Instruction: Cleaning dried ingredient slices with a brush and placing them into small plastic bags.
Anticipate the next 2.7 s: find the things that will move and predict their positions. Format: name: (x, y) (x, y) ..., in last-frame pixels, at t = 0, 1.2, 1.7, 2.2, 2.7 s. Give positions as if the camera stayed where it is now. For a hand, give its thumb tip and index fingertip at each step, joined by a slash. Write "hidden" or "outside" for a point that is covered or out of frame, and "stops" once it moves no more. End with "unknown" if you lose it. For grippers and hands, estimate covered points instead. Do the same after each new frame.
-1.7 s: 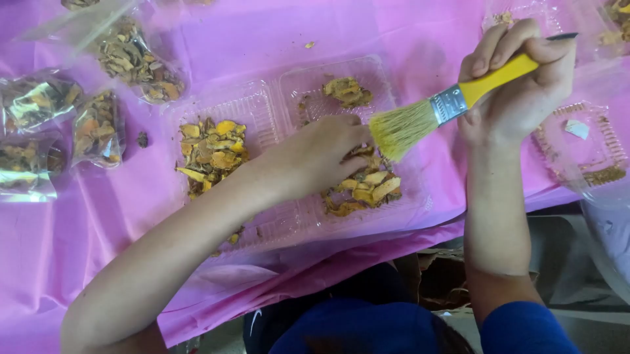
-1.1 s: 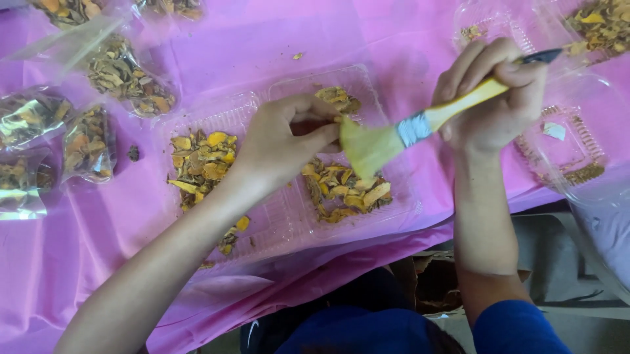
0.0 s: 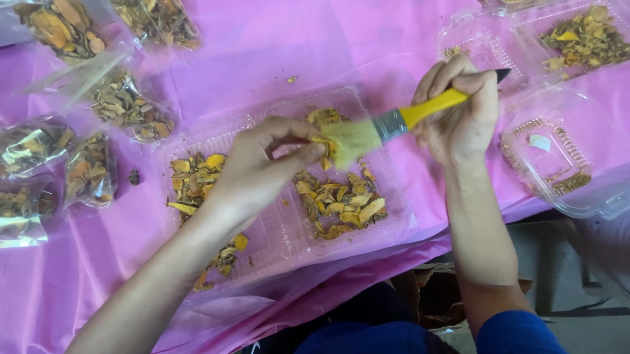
yellow-handled paintbrush: (404, 119) (439, 104) (436, 106) (422, 109) (416, 110)
small bunch of dried yellow slices: (325, 148) (347, 117) (347, 117) hidden hidden
bunch of dried slices with a long orange piece: hidden hidden (339, 185) (324, 142) (326, 144)
left hand: (319, 151)/(322, 141) (319, 233)/(343, 179) (314, 180)/(337, 185) (329, 140)/(339, 126) (322, 135)/(332, 120)
right hand: (458, 76)/(437, 98) (492, 68)/(478, 88) (491, 68)/(478, 93) (487, 71)/(475, 98) (484, 71)/(459, 94)

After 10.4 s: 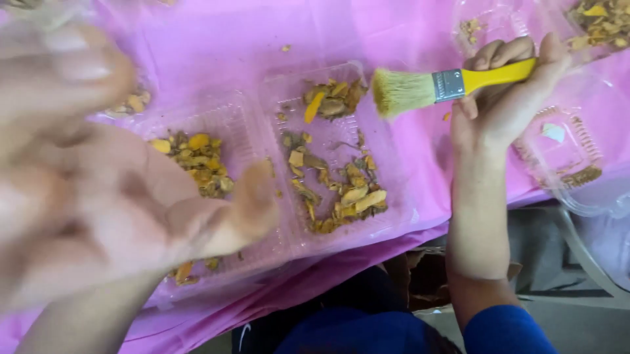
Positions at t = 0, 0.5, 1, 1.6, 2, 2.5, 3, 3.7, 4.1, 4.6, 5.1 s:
yellow-handled paintbrush: (463, 83) (466, 84) (465, 86) (467, 86) (463, 88) (462, 90) (441, 110) (431, 116) (432, 86) (404, 142) (409, 111)
pinch of dried tan slices: (297, 157) (297, 157) (297, 157) (297, 157) (297, 157) (315, 151) (330, 145) (325, 142) (325, 101) (320, 110) (307, 121)
left hand: (244, 146)/(96, 89) (236, 112)/(56, 88) (286, 149)/(259, 110) (308, 153)/(324, 127) (318, 171)/(325, 153) (320, 174)/(337, 172) (331, 141)/(336, 129) (323, 145)/(327, 129) (315, 124)/(318, 106) (314, 120)/(316, 99) (306, 127)/(309, 109)
right hand: (565, 37)/(507, 67) (556, 41)/(502, 71) (556, 41)/(505, 70) (556, 40)/(507, 72) (554, 41)/(502, 74) (550, 43)/(499, 76) (539, 39)/(481, 80) (517, 41)/(468, 88) (524, 46)/(473, 69) (484, 63)/(437, 104) (510, 54)/(450, 90)

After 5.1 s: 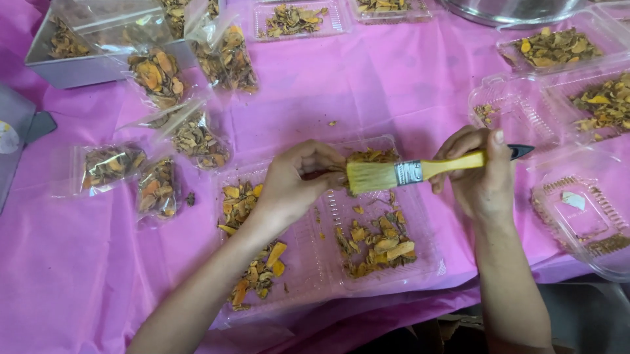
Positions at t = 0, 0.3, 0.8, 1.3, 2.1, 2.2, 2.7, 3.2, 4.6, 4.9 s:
yellow-handled paintbrush: (423, 170) (422, 172) (432, 166) (420, 186) (470, 134) (467, 137) (464, 143) (458, 147) (413, 182) (417, 196)
pinch of dried tan slices: (343, 176) (344, 180) (346, 169) (347, 165) (369, 167) (369, 167) (369, 167) (369, 167) hidden hidden
bunch of dried orange-brown slices: hidden hidden hidden (394, 246) (394, 246) (394, 246) (399, 248) (366, 215) (330, 188) (328, 190)
left hand: (341, 180)/(344, 167) (346, 188)/(345, 153) (340, 170)/(341, 154) (347, 167)/(347, 156) (347, 227)/(352, 213) (351, 252)/(358, 229) (384, 256)/(388, 254) (371, 225)/(374, 232) (334, 194)/(335, 186) (329, 195)/(330, 187)
right hand: (498, 130)/(456, 155) (503, 131)/(457, 153) (497, 131)/(455, 157) (492, 131)/(448, 158) (544, 117)/(495, 131) (544, 119)/(495, 132) (541, 121)/(489, 138) (534, 122)/(482, 140) (476, 153)/(438, 168) (482, 147)/(437, 176)

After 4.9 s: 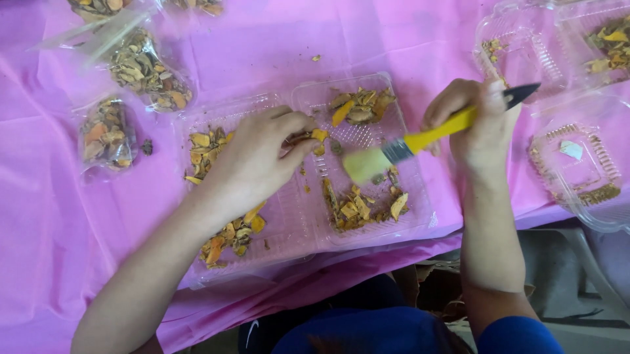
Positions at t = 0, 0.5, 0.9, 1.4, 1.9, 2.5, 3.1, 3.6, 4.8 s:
yellow-handled paintbrush: (413, 144) (426, 145) (414, 132) (440, 117) (441, 135) (407, 153) (437, 131) (435, 132) (443, 107)
bunch of dried orange-brown slices: (313, 137) (313, 137) (314, 138) (315, 138) (315, 141) (331, 150) (341, 139) (342, 118) (342, 114)
left hand: (314, 143)/(315, 134) (311, 145)/(316, 132) (311, 147)/(318, 134) (313, 146)/(319, 133) (314, 146)/(317, 139) (292, 157)/(317, 150) (336, 143)/(337, 137) (342, 131)/(347, 121) (336, 128)/(334, 125)
right hand: (498, 83)/(438, 121) (497, 68)/(444, 113) (477, 65)/(433, 107) (537, 64)/(469, 99) (549, 88)/(473, 118) (451, 106)/(428, 132) (510, 72)/(462, 109) (509, 79)/(463, 114) (544, 77)/(477, 97)

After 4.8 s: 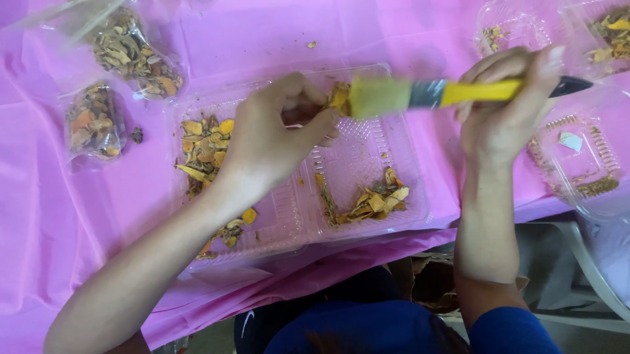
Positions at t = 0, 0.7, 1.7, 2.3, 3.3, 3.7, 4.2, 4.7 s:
yellow-handled paintbrush: (444, 93) (450, 96) (475, 78) (474, 77) (434, 128) (427, 121) (425, 124) (441, 115)
bunch of dried orange-brown slices: (339, 100) (356, 113) (324, 99) (324, 99) hidden hidden hidden hidden
pinch of dried yellow-brown slices: (333, 212) (333, 212) (333, 212) hidden (344, 109) (347, 107) (349, 108) (349, 115)
left hand: (333, 115)/(330, 112) (340, 119)/(346, 110) (321, 191)/(312, 205) (316, 178)/(323, 207) (340, 119)/(341, 108) (339, 110)/(343, 105) (338, 119)/(331, 100) (339, 124)/(336, 107)
right hand: (551, 61)/(480, 84) (563, 51)/(480, 78) (574, 48)/(509, 67) (570, 49)/(508, 69) (557, 69)/(480, 101) (553, 76)/(484, 101) (553, 73)/(473, 100) (552, 54)/(485, 86)

